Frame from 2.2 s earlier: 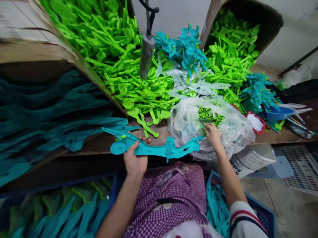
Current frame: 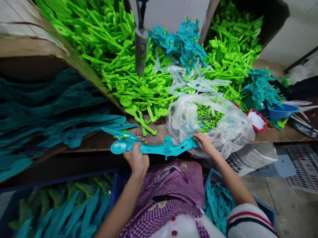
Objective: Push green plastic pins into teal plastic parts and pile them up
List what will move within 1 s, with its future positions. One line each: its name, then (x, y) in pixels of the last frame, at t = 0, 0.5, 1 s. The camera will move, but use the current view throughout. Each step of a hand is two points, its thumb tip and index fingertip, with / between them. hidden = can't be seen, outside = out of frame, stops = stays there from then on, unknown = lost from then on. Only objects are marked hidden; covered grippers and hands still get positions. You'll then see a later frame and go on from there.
left hand: (142, 141)/(137, 139) (134, 142)/(129, 136) (164, 138)/(172, 132)
right hand: (195, 138)/(191, 137) (208, 135)/(205, 129) unknown

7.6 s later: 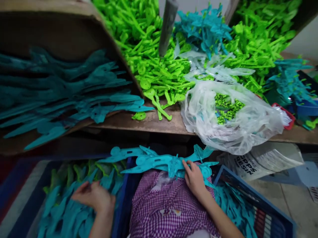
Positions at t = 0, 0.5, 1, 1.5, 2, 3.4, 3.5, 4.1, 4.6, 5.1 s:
bunch of long teal plastic parts: (166, 163) (178, 160) (185, 158) (190, 158) (190, 158) (174, 171) (176, 173) (177, 172) stops
handful of small green pins: hidden hidden hidden (225, 118) (188, 169) hidden hidden hidden hidden hidden
left hand: (107, 169)/(99, 167) (225, 121)/(231, 120) (226, 124)/(228, 122) (233, 115)/(230, 116) (194, 161)/(192, 164) (190, 164)/(186, 166) (189, 164)/(185, 166) (184, 162)/(182, 164) stops
right hand: (187, 171)/(181, 160) (190, 167)/(185, 161) (197, 162)/(192, 157) (233, 130)/(231, 124) (194, 165)/(191, 160) (231, 159)/(229, 158) (229, 157)/(227, 156) (216, 153)/(215, 152) stops

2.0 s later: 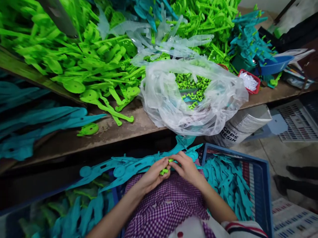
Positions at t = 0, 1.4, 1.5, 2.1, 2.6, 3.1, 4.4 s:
bunch of long teal plastic parts: (144, 165) (155, 175) (157, 175) (158, 174) (159, 175) (160, 173) (162, 170)
handful of small green pins: (165, 170) hidden hidden hidden hidden hidden (163, 152)
left hand: (170, 160)/(171, 163) (174, 159)/(171, 161) (173, 160)/(170, 162) (168, 160)/(166, 161) (169, 159)/(167, 161) (170, 159)/(168, 161) (171, 148)/(174, 147)
right hand: (171, 163)/(168, 159) (211, 140)/(210, 139) (209, 138)/(208, 138) (197, 139)/(197, 137) (198, 139)/(197, 137) (196, 139)/(196, 139) (202, 137)/(203, 134)

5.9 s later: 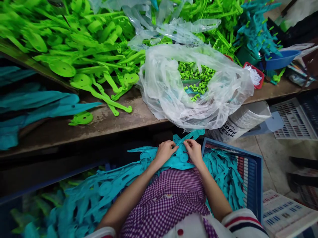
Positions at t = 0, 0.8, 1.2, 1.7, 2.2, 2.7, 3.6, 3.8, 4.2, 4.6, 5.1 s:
bunch of long teal plastic parts: (160, 163) (162, 163) (152, 162) (158, 163) (158, 159) (158, 156) (165, 158) (150, 164) (157, 161) (155, 163) (155, 161)
handful of small green pins: hidden hidden (170, 148) (158, 151) hidden hidden hidden hidden hidden hidden hidden
left hand: (178, 147)/(176, 147) (178, 145)/(175, 148) (170, 138)/(174, 141) (169, 149)/(169, 149) (171, 154)/(165, 156) (172, 149)/(170, 141) (176, 156)/(174, 149) (177, 159)/(173, 153) (157, 172)/(151, 161) (159, 156)/(157, 150) (120, 159)/(116, 156)
right hand: (185, 142)/(184, 141) (183, 144)/(182, 141) (171, 153)/(169, 147) (189, 149)/(190, 146) (192, 159)/(191, 156) (190, 152)/(187, 149) (187, 152)/(186, 142) (168, 146)/(166, 138) (168, 152)/(168, 148) (166, 146)/(171, 147) (167, 145)/(174, 146)

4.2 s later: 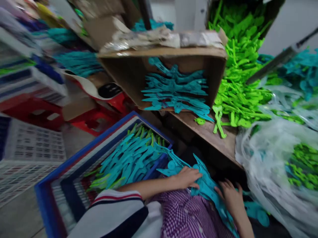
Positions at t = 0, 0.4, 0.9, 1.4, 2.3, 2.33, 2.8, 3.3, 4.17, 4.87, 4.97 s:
bunch of long teal plastic parts: (206, 184) (204, 183) (205, 181) (205, 181) (207, 182) (208, 182) (211, 186) (212, 184) (211, 175) (208, 179) (208, 179)
left hand: (201, 191)/(201, 177) (212, 183)/(212, 175) (192, 154)/(189, 149) (180, 155)/(179, 151) (188, 152)/(186, 150) (189, 152)/(187, 150) (195, 159)/(193, 157) (212, 169)/(212, 165) unknown
right hand: (217, 188)/(217, 184) (220, 182)/(221, 187) (222, 182)/(224, 190) (221, 188)/(223, 184) (212, 168)/(212, 166) (212, 167)/(212, 165) (221, 168)/(221, 168) (212, 154)/(211, 155) (206, 158)/(203, 156) (206, 151)/(204, 148) (206, 150)/(203, 147)

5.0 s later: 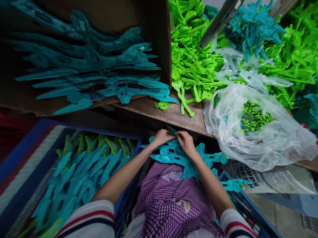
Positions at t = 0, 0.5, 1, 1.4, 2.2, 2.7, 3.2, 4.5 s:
bunch of long teal plastic parts: (189, 161) (190, 159) (190, 160) (196, 159) (190, 161) stops
left hand: (174, 136)/(171, 137) (174, 137)/(170, 138) (171, 135)/(170, 132) (165, 139)/(170, 134) (164, 138)/(164, 135) (152, 143)/(153, 143) (150, 142)/(153, 140) unknown
right hand: (179, 136)/(175, 134) (177, 137)/(174, 135) (178, 138)/(176, 131) (166, 146)/(165, 142) (179, 144)/(179, 143) (155, 144)/(154, 142) (151, 146)/(152, 145) (149, 152)/(148, 149)

